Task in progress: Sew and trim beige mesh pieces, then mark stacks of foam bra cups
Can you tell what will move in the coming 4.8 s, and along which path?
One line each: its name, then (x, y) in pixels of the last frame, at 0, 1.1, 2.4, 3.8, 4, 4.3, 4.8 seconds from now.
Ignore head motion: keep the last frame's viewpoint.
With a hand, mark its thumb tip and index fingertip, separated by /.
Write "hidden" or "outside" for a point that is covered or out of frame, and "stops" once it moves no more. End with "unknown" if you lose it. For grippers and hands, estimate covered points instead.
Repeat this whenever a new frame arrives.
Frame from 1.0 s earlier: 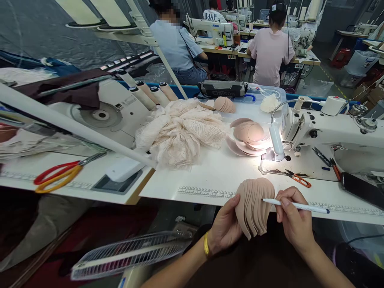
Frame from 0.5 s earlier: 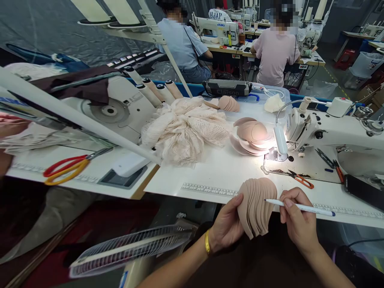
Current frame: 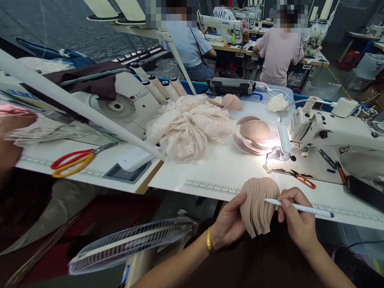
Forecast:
white marking pen with blue end: (299, 207) (298, 211) (293, 218) (296, 200) (284, 201) (277, 199) (268, 198)
fanned stack of beige foam bra cups: (259, 206) (259, 208) (260, 208) (257, 204) (259, 204) (249, 185) (247, 190)
left hand: (246, 193)/(260, 189) (248, 195)/(263, 193) (251, 195)/(264, 185) (255, 217)/(258, 176) (260, 233)/(263, 174) (255, 215)/(243, 161) (238, 199)/(255, 182)
right hand: (283, 199)/(282, 205) (281, 203)/(278, 207) (275, 209)/(272, 215) (282, 194)/(277, 180) (266, 204)/(266, 183) unknown

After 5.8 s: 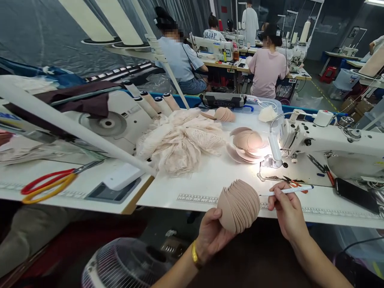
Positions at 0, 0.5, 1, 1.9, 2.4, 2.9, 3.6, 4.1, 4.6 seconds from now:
white marking pen with blue end: (289, 190) (286, 190) (287, 194) (287, 196) (288, 200) (290, 197) (289, 199) (286, 200) (288, 202)
left hand: (222, 211)/(238, 185) (228, 211)/(244, 187) (229, 210)/(246, 187) (230, 210)/(247, 188) (230, 212)/(248, 188) (232, 213)/(248, 189) (234, 211)/(247, 187) (234, 211)/(250, 189) (236, 211)/(250, 190)
right hand: (276, 187)/(272, 193) (274, 187)/(272, 195) (275, 193)/(272, 201) (273, 195)/(269, 204) (271, 200)/(268, 208) (275, 196)/(271, 205) (272, 199)/(268, 207) (269, 201)/(266, 209) (269, 202)/(266, 209)

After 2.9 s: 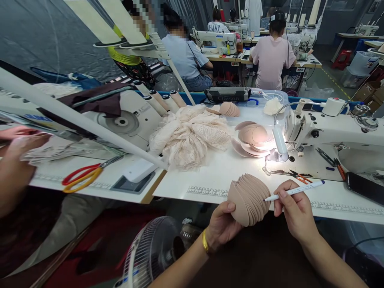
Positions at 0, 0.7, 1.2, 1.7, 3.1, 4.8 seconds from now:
white marking pen with blue end: (295, 190) (294, 193) (291, 193) (292, 195) (289, 198) hidden
fanned stack of beige foam bra cups: (249, 199) (249, 199) (250, 199) (251, 198) (250, 197) (256, 110)
right hand: (279, 190)/(275, 198) (276, 192)/(273, 200) (273, 194)/(270, 202) (273, 195)/(270, 202) (271, 198)/(266, 205) unknown

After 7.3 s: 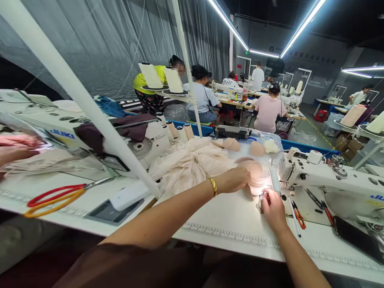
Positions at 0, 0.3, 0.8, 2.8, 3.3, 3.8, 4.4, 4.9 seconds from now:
loose stack of beige foam bra cups: (253, 174) (253, 177) (248, 170) (248, 170) hidden hidden (248, 195) (243, 197)
small bunch of beige foam bra cups: hidden hidden (248, 193) (256, 225) (260, 215) stops
left hand: (245, 183)/(244, 187) (240, 188)/(240, 192) (231, 195)/(230, 199) (209, 194)/(207, 191) unknown

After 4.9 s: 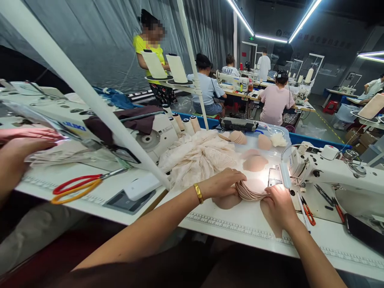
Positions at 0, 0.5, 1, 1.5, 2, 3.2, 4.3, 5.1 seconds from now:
loose stack of beige foam bra cups: (251, 190) (252, 192) (237, 186) (244, 193) (235, 197) (227, 192) stops
few beige foam bra cups: (255, 162) (255, 162) (255, 162) (255, 162) (255, 162) (255, 162) (262, 165) (262, 240)
left hand: (237, 190)/(245, 183) (235, 185)/(241, 190) (223, 184)/(229, 185) (225, 191)/(233, 190) (219, 195)/(223, 195) (248, 147)/(245, 147) (256, 172)/(259, 166) (244, 253)/(252, 217)
right hand: (270, 195)/(266, 197) (272, 197)/(268, 202) (283, 216)/(284, 218) (273, 205)/(270, 197) (256, 203)/(254, 207) (292, 215)/(287, 212) (292, 212)/(285, 211) (286, 235)/(287, 236)

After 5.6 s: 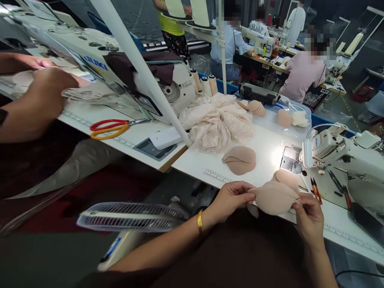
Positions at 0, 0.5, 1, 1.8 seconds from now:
few beige foam bra cups: (275, 198) (295, 193) (289, 179) (289, 177)
left hand: (257, 196)/(255, 191) (245, 170)/(241, 163) (223, 163)/(220, 150) (243, 260)/(242, 257)
right hand: (294, 203)/(297, 204) (310, 205)/(314, 206) (303, 185)/(304, 188) (256, 260)/(255, 254)

